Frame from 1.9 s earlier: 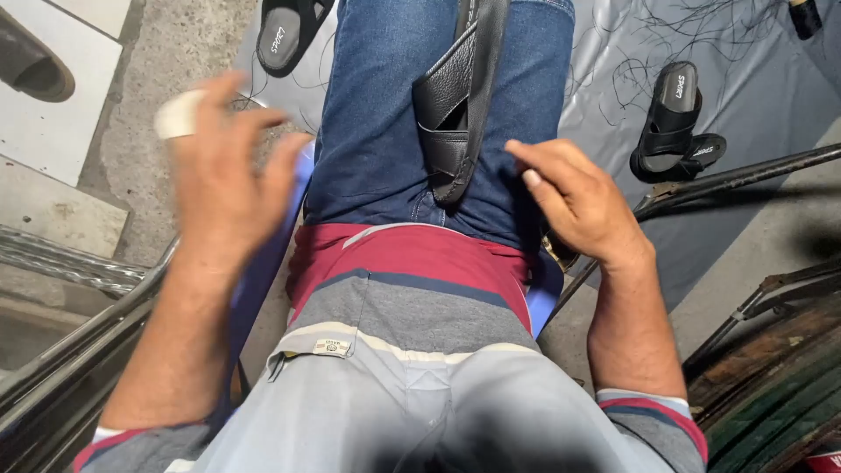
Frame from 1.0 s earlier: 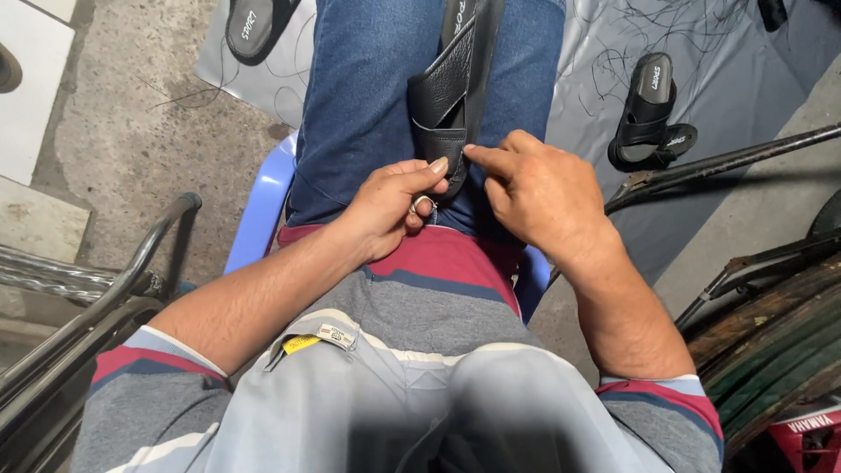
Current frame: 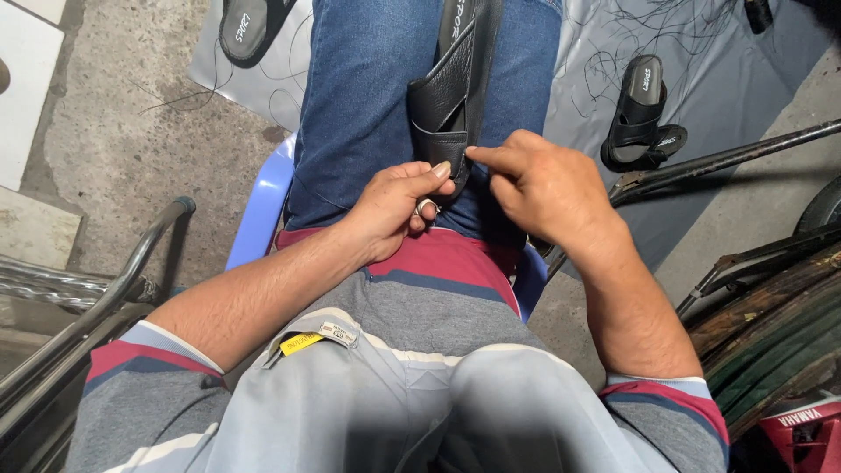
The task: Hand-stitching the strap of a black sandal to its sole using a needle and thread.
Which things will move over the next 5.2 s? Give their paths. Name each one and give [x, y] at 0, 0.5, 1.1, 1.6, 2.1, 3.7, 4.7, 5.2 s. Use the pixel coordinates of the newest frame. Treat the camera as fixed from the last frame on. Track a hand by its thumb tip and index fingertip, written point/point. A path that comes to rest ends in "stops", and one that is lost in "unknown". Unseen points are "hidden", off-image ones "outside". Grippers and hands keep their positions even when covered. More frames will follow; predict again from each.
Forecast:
brass-handled stitching awl: [465, 152] hidden hidden hidden hidden hidden [525, 118] [526, 155]
black sewing thread: hidden hidden hidden hidden hidden [563, 165] [501, 110] [474, 152]
left hand: [447, 166]/[446, 179] [452, 167]/[447, 175] [422, 212]/[426, 212] [441, 179]/[418, 165] [436, 177]/[442, 131] [452, 193]/[458, 184] [355, 412]/[364, 453] [412, 187]/[410, 195]
right hand: [499, 176]/[472, 154] [476, 159]/[476, 154] [492, 149]/[475, 148] [490, 144]/[481, 140] [527, 171]/[484, 143] [797, 167]/[780, 159] [494, 119]/[490, 109] [490, 161]/[490, 153]

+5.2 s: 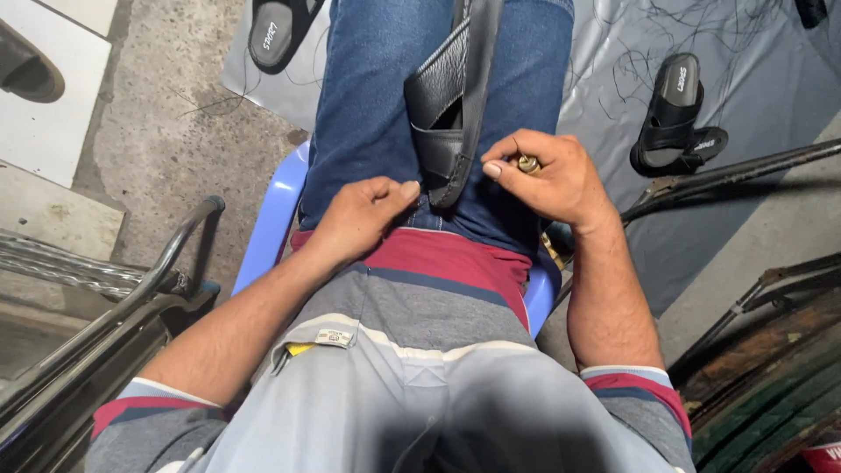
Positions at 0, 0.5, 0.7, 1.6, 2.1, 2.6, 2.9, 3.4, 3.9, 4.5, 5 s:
brass-handled stitching awl: [527, 163] [518, 163] [525, 184] [466, 162] [461, 158] [458, 157] [457, 157] [462, 156] hidden hidden hidden
left hand: [415, 194]/[414, 202] [410, 201]/[429, 193] [328, 194]/[337, 184] [445, 168]/[434, 187] [443, 166]/[434, 185] [440, 166]/[432, 184] [440, 166]/[432, 184] [446, 171]/[437, 188] [447, 173]/[438, 189] [404, 209]/[409, 208] [428, 222]/[432, 219]
right hand: [490, 169]/[491, 161] [483, 164]/[482, 159] [489, 188]/[488, 186] [501, 175]/[478, 158] [500, 174]/[468, 159] [500, 172]/[466, 156] [497, 173]/[466, 157] [493, 173]/[470, 158] [471, 163]/[479, 156] [491, 158]/[482, 148] [486, 146]/[474, 141]

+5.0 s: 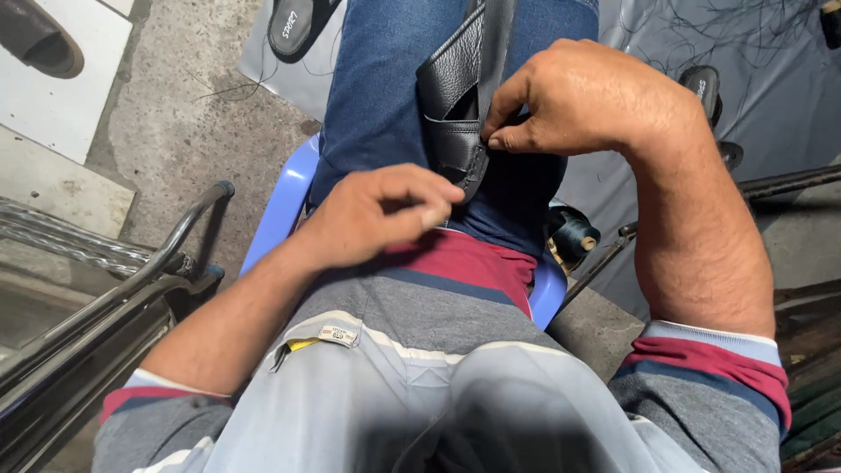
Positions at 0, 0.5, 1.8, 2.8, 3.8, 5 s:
black cross-strap sandal: [464, 81] [462, 85] [487, 73] [498, 92] stops
brass-handled stitching awl: hidden hidden hidden [523, 197] [541, 169] hidden
black sewing thread: hidden hidden hidden [492, 181] [499, 159] hidden
left hand: [437, 217]/[442, 214] [450, 175]/[426, 159] [479, 212]/[477, 126] [469, 198]/[477, 192] [449, 237]/[449, 244] [330, 117]/[317, 121]
right hand: [500, 144]/[488, 139] [499, 142]/[494, 142] [571, 196]/[527, 154] [495, 198]/[494, 189] [507, 165]/[513, 156] [568, 188]/[557, 156]

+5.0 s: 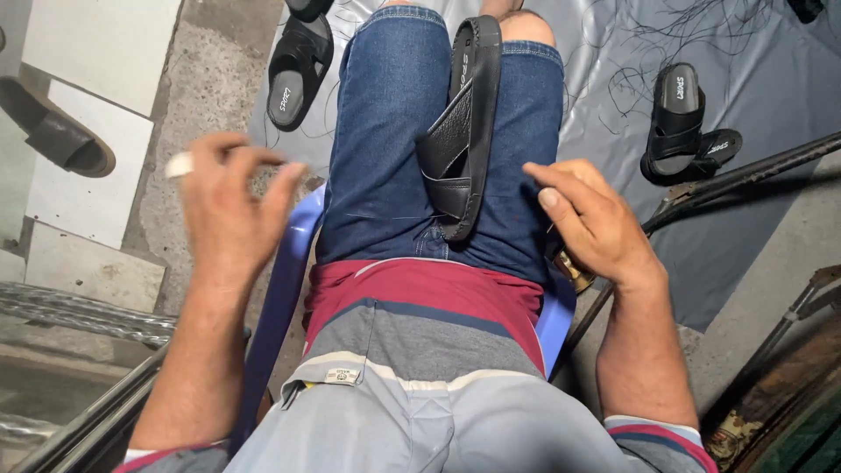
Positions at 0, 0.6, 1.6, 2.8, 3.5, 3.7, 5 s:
black cross-strap sandal: [461, 131] [461, 127] [464, 121] [458, 121] [445, 124] [444, 121] [451, 129]
left hand: [312, 171]/[302, 177] [444, 187]/[445, 176] [451, 182]/[454, 186] [446, 200]/[454, 167] [424, 236]/[429, 231] [428, 211]/[434, 203] [448, 218]/[429, 194]
right hand: [539, 198]/[523, 171] [499, 206]/[480, 193] [507, 203]/[482, 189] [478, 191]/[482, 183] [476, 178]/[480, 176] [475, 177]/[484, 176] [474, 186]/[475, 179]

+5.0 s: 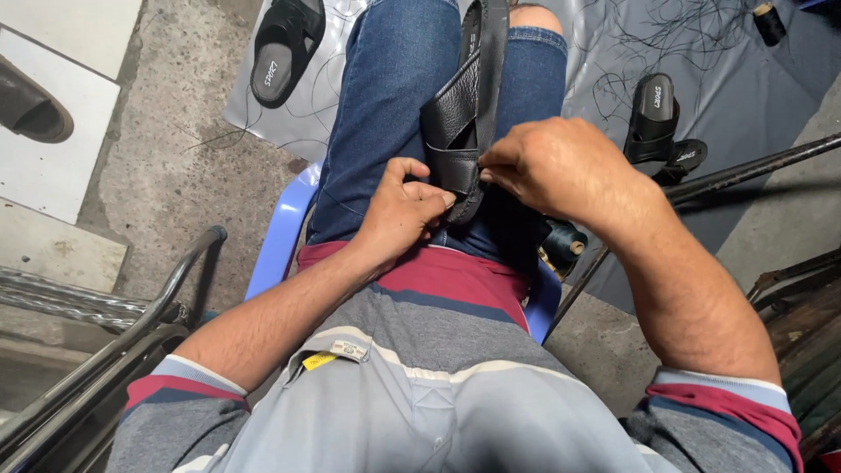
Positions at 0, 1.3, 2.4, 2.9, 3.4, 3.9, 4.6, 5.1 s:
black cross-strap sandal: [465, 110] [461, 94] [471, 110] [469, 110] [472, 107] [468, 117] stops
brass-handled stitching awl: hidden hidden hidden hidden [536, 168] [529, 168] [521, 169] [519, 160]
black sewing thread: hidden hidden hidden hidden [487, 165] [581, 206] [517, 173] [477, 153]
left hand: [452, 201]/[432, 176] [446, 190]/[422, 174] [469, 203]/[461, 146] [492, 193]/[496, 170] [464, 183]/[468, 174] [456, 209]/[458, 205] [424, 240]/[428, 243] [437, 209]/[428, 193]
right hand: [486, 169]/[487, 162] [490, 149]/[486, 146] [567, 174]/[529, 138] [567, 185]/[519, 154] [498, 158]/[506, 181] [547, 163]/[548, 159] [493, 169]/[494, 159] [488, 154]/[488, 149]

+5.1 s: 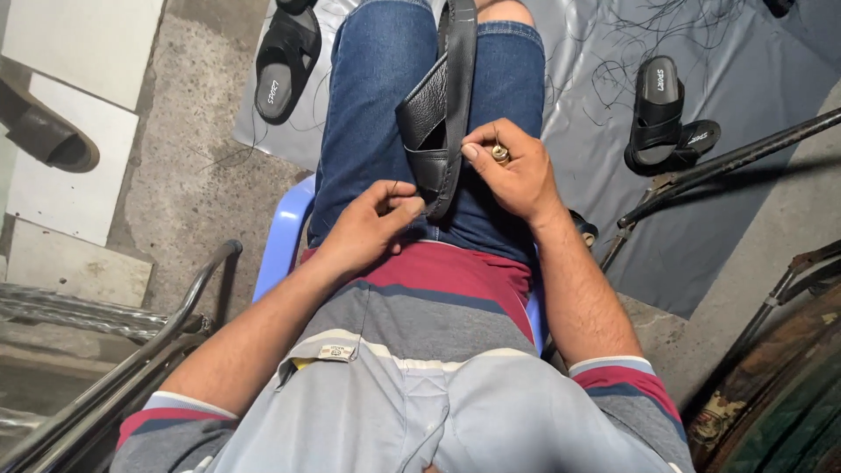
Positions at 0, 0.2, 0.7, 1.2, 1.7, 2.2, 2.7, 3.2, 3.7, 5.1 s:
black cross-strap sandal: [440, 110] [439, 109] [443, 115] [449, 109] [450, 109] [450, 107] [453, 110] [456, 113] [455, 114] [434, 93]
brass-handled stitching awl: [499, 152] [500, 159] [516, 174] [472, 171] [463, 167] [463, 166] [465, 167] [468, 170] hidden hidden
black sewing thread: [457, 148] [457, 155] [468, 168] hidden hidden hidden hidden hidden hidden hidden
left hand: [422, 206]/[416, 192] [422, 200]/[419, 193] [380, 202]/[387, 198] [440, 191]/[441, 146] [447, 185]/[435, 159] [449, 184]/[434, 160] [452, 188]/[440, 163] [461, 193]/[446, 165] [463, 191]/[455, 144] [417, 175]/[408, 161]
right hand: [469, 149]/[467, 144] [468, 152]/[468, 147] [484, 170]/[483, 165] [496, 189]/[480, 170] [490, 174]/[471, 164] [494, 174]/[470, 165] [495, 182]/[473, 171] [488, 180]/[478, 172] [475, 174]/[482, 172] [479, 111]/[466, 111]

